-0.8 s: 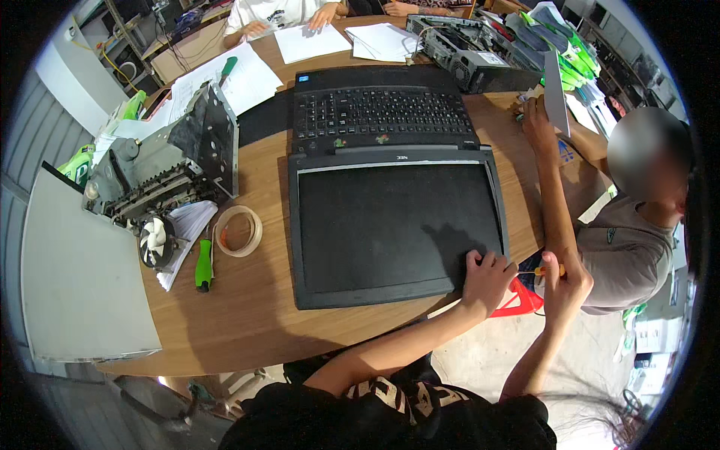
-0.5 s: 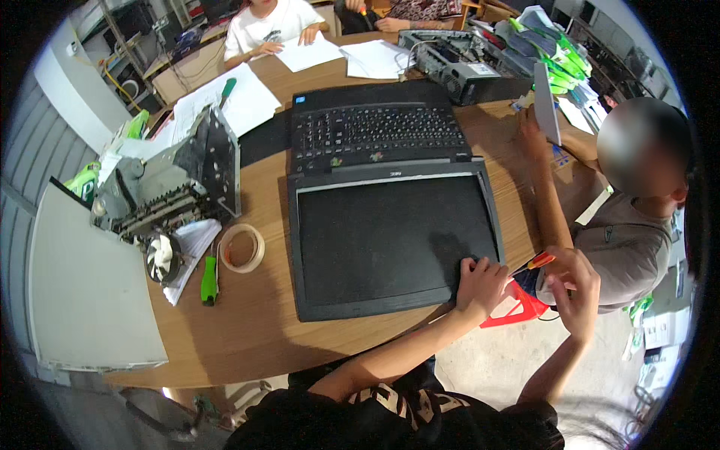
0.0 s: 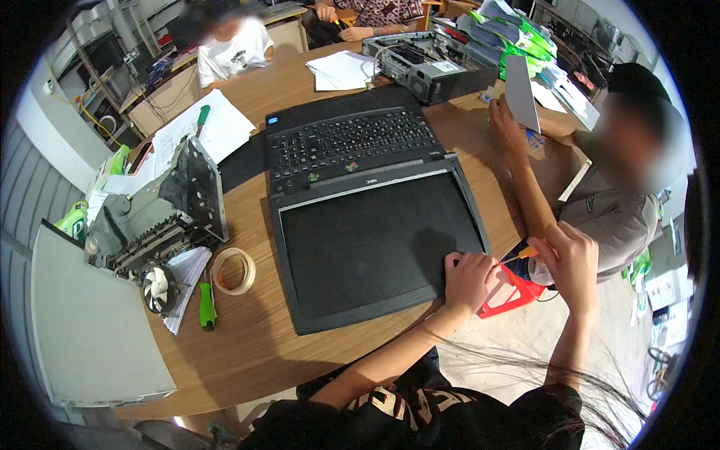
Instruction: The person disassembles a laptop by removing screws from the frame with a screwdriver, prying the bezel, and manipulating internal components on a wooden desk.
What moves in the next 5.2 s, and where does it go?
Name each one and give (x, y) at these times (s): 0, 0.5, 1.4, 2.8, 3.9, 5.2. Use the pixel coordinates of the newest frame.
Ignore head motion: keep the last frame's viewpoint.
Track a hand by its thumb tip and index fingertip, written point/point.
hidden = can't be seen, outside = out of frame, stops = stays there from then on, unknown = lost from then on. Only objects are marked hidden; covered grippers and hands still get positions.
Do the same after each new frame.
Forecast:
yellow and red screwdriver: (530, 252) (524, 252) (527, 260) (528, 267) (527, 263) (523, 264)
right hand: (534, 243)/(552, 246) (531, 259)/(535, 247) (529, 260)/(545, 255) (530, 264)/(549, 264) (529, 251)/(544, 258) (525, 256)/(539, 254)

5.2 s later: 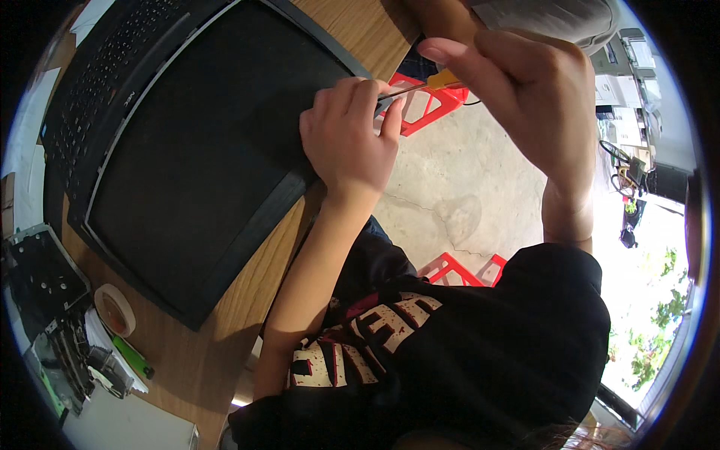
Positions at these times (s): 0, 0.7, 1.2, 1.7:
yellow and red screwdriver: (443, 81) (443, 61) (432, 61) (400, 64)
left hand: (391, 101)/(379, 93) (389, 91)/(385, 89) (382, 93)/(379, 89) (381, 117)/(366, 78)
right hand: (444, 65)/(472, 57) (462, 63)/(468, 27) (431, 46)/(490, 57) (367, 68)/(416, 59)

